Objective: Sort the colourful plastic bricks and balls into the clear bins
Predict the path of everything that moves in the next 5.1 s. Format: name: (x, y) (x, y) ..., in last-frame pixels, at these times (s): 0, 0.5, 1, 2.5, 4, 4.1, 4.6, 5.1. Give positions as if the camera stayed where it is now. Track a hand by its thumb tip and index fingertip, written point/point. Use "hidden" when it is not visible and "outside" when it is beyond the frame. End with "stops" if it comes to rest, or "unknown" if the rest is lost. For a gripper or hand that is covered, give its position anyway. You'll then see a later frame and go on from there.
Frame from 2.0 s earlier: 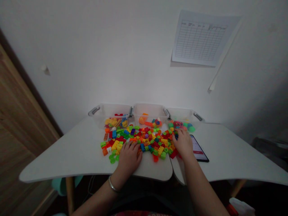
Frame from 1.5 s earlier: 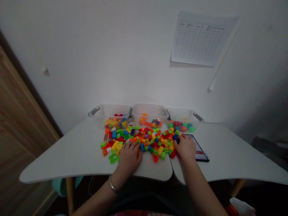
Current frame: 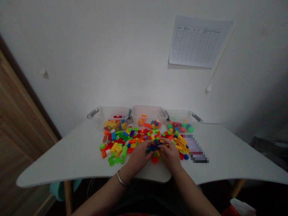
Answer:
long dark blue brick: (153, 146) (150, 139) (120, 112) (124, 117) stops
small purple brick: hidden hidden hidden hidden (134, 133) (134, 133) (140, 125) (138, 112)
left hand: (150, 151)/(154, 143) (145, 144)/(148, 139) (120, 118)/(119, 117) (132, 128)/(133, 125) (133, 136)/(132, 136) (133, 136)/(132, 136) (138, 129)/(138, 128) (141, 121)/(139, 114)
right hand: (160, 148)/(158, 147) (162, 147)/(160, 141) (164, 147)/(160, 143) (163, 149)/(159, 144) (166, 150)/(162, 153) (166, 150)/(163, 154) (167, 148)/(163, 149) (167, 148)/(162, 145)

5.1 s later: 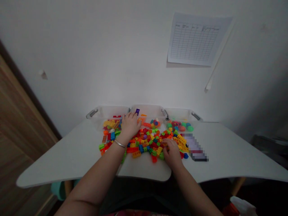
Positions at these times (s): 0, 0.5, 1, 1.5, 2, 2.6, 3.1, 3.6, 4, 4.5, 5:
small purple brick: (137, 112) (137, 116) (137, 121) (138, 126) stops
small lime green brick: hidden hidden hidden hidden hidden (136, 130) (141, 127) (141, 114) (137, 113) (141, 126) (141, 126)
left hand: (140, 120)/(138, 113) (138, 118)/(138, 117) (134, 120)/(137, 116) (136, 133)/(138, 130) (134, 132)/(138, 126) (135, 134)/(135, 134) (139, 131)/(140, 133) (140, 116)/(140, 117) (137, 115)/(136, 115) (138, 120)/(136, 114) (148, 150)/(150, 139)

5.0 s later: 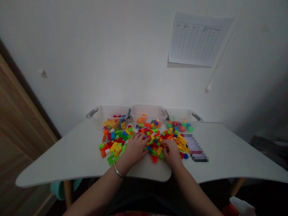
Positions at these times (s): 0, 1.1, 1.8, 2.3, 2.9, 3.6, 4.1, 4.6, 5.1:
small orange brick: hidden hidden hidden (155, 145) (133, 127) (117, 118) hidden hidden hidden
left hand: (148, 150)/(151, 139) (146, 149)/(147, 138) (148, 149)/(151, 144) (155, 147)/(157, 145) (138, 126)/(138, 124) (117, 117)/(117, 118) (118, 119)/(118, 116) (134, 144)/(139, 142) (133, 143)/(136, 143)
right hand: (166, 148)/(161, 145) (160, 146)/(159, 141) (160, 144)/(159, 142) (158, 146)/(156, 145) (162, 146)/(159, 144) stops

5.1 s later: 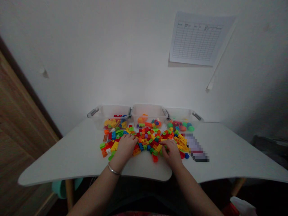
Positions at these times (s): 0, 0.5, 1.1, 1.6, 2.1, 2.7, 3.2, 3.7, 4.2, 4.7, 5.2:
small green brick: hidden (136, 135) (130, 125) (118, 113) hidden hidden hidden hidden hidden hidden hidden
round yellow piece: hidden hidden hidden hidden hidden hidden hidden hidden (134, 136) (136, 136) (118, 113)
left hand: (134, 143)/(137, 143) (135, 142)/(137, 142) (130, 127)/(131, 125) (118, 116)/(119, 113) (120, 117)/(121, 117) (130, 133)/(132, 132) (131, 142)/(132, 144) (130, 143)/(133, 143) (132, 143)/(134, 144) (134, 138)/(137, 133) (120, 115)/(119, 111)

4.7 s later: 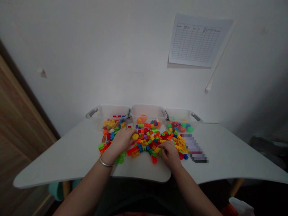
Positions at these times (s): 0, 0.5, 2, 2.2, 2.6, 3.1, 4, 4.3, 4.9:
round yellow piece: (135, 137) (117, 114) hidden hidden hidden hidden hidden hidden hidden
small lime green brick: hidden hidden hidden hidden hidden hidden (134, 136) (131, 131) (117, 114)
left hand: (134, 139)/(136, 133) (120, 116)/(118, 111) (135, 140)/(136, 142) (134, 144)/(135, 145) (132, 142)/(134, 144) (133, 144)/(137, 145) (132, 143)/(135, 142) (132, 137)/(135, 134) (118, 115)/(117, 113)

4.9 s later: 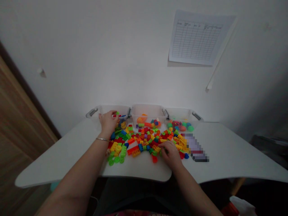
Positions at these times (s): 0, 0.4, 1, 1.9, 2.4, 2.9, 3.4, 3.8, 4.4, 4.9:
small yellow brick: hidden hidden hidden (123, 141) (120, 118) (117, 113) hidden hidden hidden hidden
left hand: (118, 115)/(117, 113) (118, 115)/(117, 114) (122, 131)/(122, 126) (119, 145)/(126, 143) (122, 121)/(121, 112) (118, 117)/(117, 110) (124, 122)/(120, 113) (124, 123)/(121, 113) (128, 148)/(127, 142) (126, 151)/(127, 146)

